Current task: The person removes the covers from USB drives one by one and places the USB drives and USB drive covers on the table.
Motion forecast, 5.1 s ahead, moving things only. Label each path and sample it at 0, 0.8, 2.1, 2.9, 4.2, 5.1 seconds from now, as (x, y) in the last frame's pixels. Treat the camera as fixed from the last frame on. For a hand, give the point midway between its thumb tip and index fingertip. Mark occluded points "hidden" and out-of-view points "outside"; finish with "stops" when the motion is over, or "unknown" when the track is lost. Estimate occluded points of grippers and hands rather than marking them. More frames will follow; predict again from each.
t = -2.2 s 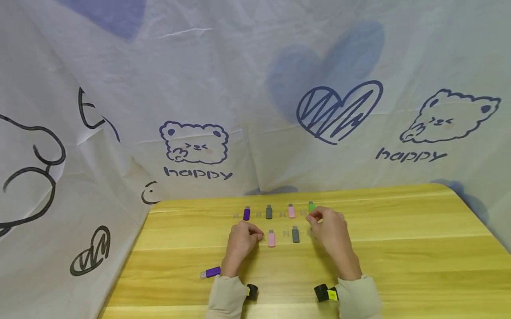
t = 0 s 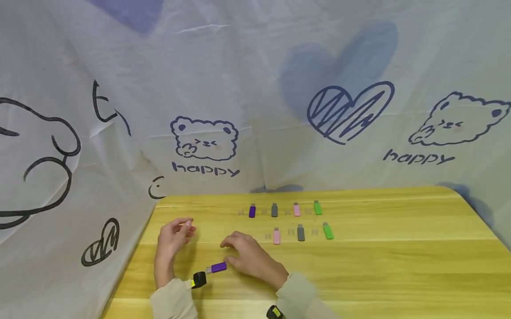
purple USB drive: (218, 268) (219, 266) (274, 219) (281, 216) stops
clear plastic USB cover: (208, 270) (213, 269) (266, 216) (276, 210) stops
left hand: (194, 217) (192, 220) (248, 202) (272, 207) stops
right hand: (222, 247) (221, 262) (269, 217) (278, 213) stops

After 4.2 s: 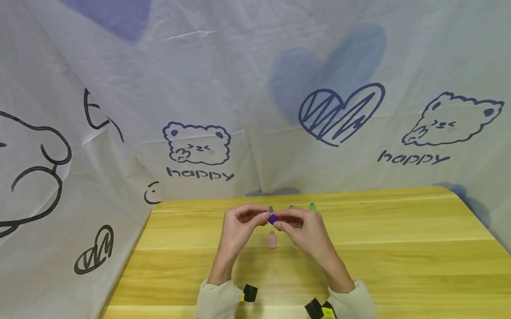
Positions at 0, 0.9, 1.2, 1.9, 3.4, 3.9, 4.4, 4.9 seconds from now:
purple USB drive: (273, 220) (272, 221) (272, 221) (274, 223) (246, 242) stops
clear plastic USB cover: (269, 214) (268, 215) (268, 215) (240, 214) (225, 224) (225, 225) (229, 233) hidden
left hand: (266, 210) (264, 209) (266, 209) (239, 208) (225, 218) (225, 220) (230, 227) unknown
right hand: (271, 217) (270, 218) (270, 217) (271, 220) (248, 232) (249, 227) (291, 209) unknown

